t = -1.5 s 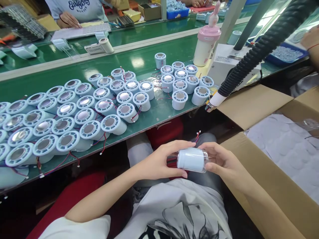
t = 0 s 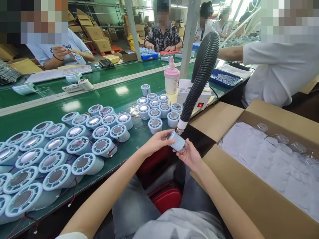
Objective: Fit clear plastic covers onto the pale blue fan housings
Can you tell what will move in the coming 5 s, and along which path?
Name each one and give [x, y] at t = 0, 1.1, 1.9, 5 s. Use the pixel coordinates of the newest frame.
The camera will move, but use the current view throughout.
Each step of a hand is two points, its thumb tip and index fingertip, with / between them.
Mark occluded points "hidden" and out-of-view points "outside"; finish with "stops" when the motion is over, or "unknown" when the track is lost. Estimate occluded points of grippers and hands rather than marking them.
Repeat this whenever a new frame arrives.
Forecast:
pale blue fan housing: [177, 141] [186, 190] [185, 199] [116, 94]
clear plastic cover: [182, 145] [196, 191] [195, 199] [120, 97]
pale blue fan housing: [104, 147] [104, 147] [104, 147] [89, 182]
left hand: [178, 142]/[179, 131] [180, 219]/[185, 178] [178, 229]/[180, 179] [81, 202]/[89, 176]
right hand: [184, 137]/[176, 143] [197, 176]/[183, 195] [194, 208]/[181, 215] unknown

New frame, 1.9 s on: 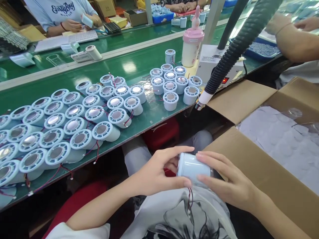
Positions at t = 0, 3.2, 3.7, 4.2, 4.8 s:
pale blue fan housing: [193, 169] [129, 38] stops
clear plastic cover: [203, 171] [133, 44] stops
pale blue fan housing: [106, 131] [98, 144] [106, 148] [119, 173] [168, 153]
left hand: [193, 190]/[196, 150] [100, 160]/[104, 139] [128, 149]/[104, 134] [114, 159]/[128, 157] [182, 168]/[173, 140]

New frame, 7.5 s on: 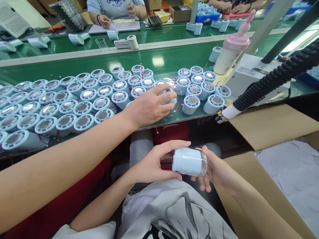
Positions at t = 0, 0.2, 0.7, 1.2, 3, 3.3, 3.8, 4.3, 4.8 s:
pale blue fan housing: [187, 161] [188, 163] [186, 161] [189, 164] hidden [172, 55] stops
clear plastic cover: [198, 163] [199, 164] [197, 162] [198, 166] hidden [172, 58] stops
pale blue fan housing: [105, 117] [105, 117] [105, 117] [105, 117] hidden hidden [92, 122] [133, 149] [176, 157]
clear plastic cover: hidden hidden hidden hidden outside outside [275, 188] [194, 166] [193, 156]
left hand: [172, 112]/[178, 112] [181, 144]/[185, 139] [187, 180]/[190, 144] [183, 183]/[190, 145] unknown
right hand: [198, 143]/[187, 162] [201, 145]/[190, 161] [197, 178]/[199, 148] [197, 176]/[192, 151] outside unknown

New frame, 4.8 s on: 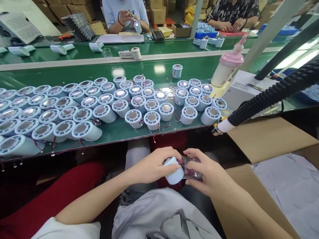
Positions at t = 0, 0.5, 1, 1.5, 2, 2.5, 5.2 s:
pale blue fan housing: [173, 171] [183, 168] [186, 168] [189, 171] [189, 172] [189, 175] [169, 72]
clear plastic cover: [191, 169] [194, 171] [198, 171] [200, 173] [199, 173] [200, 177] [158, 74]
pale blue fan housing: [86, 131] [86, 131] [86, 131] [86, 131] [86, 131] [86, 131] [85, 139]
left hand: [180, 167]/[183, 165] [186, 189]/[192, 158] [189, 187]/[190, 153] [186, 194]/[194, 155] [184, 195]/[194, 158] [184, 198]/[197, 162] [67, 148]/[95, 142]
right hand: [190, 177]/[187, 176] [195, 161]/[199, 172] [197, 181]/[193, 166] [201, 183]/[196, 163] [201, 170]/[196, 162] [202, 158]/[196, 174] unknown

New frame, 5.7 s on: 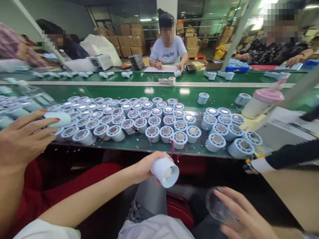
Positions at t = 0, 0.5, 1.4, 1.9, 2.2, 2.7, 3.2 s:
pale blue fan housing: [165, 172] [200, 198] [214, 192] [218, 198] [218, 200] [218, 202] [218, 204]
clear plastic cover: [220, 206] [219, 195] [226, 201] [230, 206] [231, 208] [230, 212] [230, 213]
left hand: [165, 153]/[170, 164] [214, 195]/[213, 202] [219, 215]/[219, 177] [212, 222]/[225, 181] [212, 224]/[226, 183] [209, 224]/[227, 186] [212, 231]/[229, 191]
right hand: [215, 216]/[208, 195] [226, 207]/[217, 203] [226, 213]/[224, 194] [232, 215]/[229, 191] [237, 209]/[230, 193] [238, 193]/[226, 199] [230, 185]/[216, 208]

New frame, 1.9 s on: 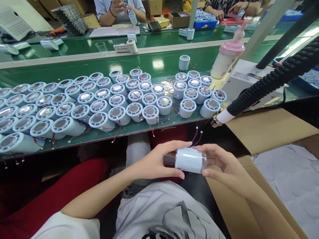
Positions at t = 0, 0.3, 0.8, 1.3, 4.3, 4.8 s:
pale blue fan housing: [189, 160] [190, 162] [190, 163] [191, 165] [169, 62] [169, 62]
clear plastic cover: [200, 162] [201, 163] [201, 166] [201, 167] [169, 66] [169, 66]
pale blue fan housing: [119, 115] [119, 115] [119, 115] [119, 115] [105, 118] [175, 164]
left hand: [184, 182]/[193, 144] [184, 183]/[194, 146] [183, 184]/[195, 149] [185, 189]/[196, 152] [105, 122]/[109, 111] [186, 154]/[185, 162]
right hand: [200, 170]/[197, 152] [203, 164]/[198, 153] [203, 151]/[197, 158] [198, 146]/[189, 169] unknown

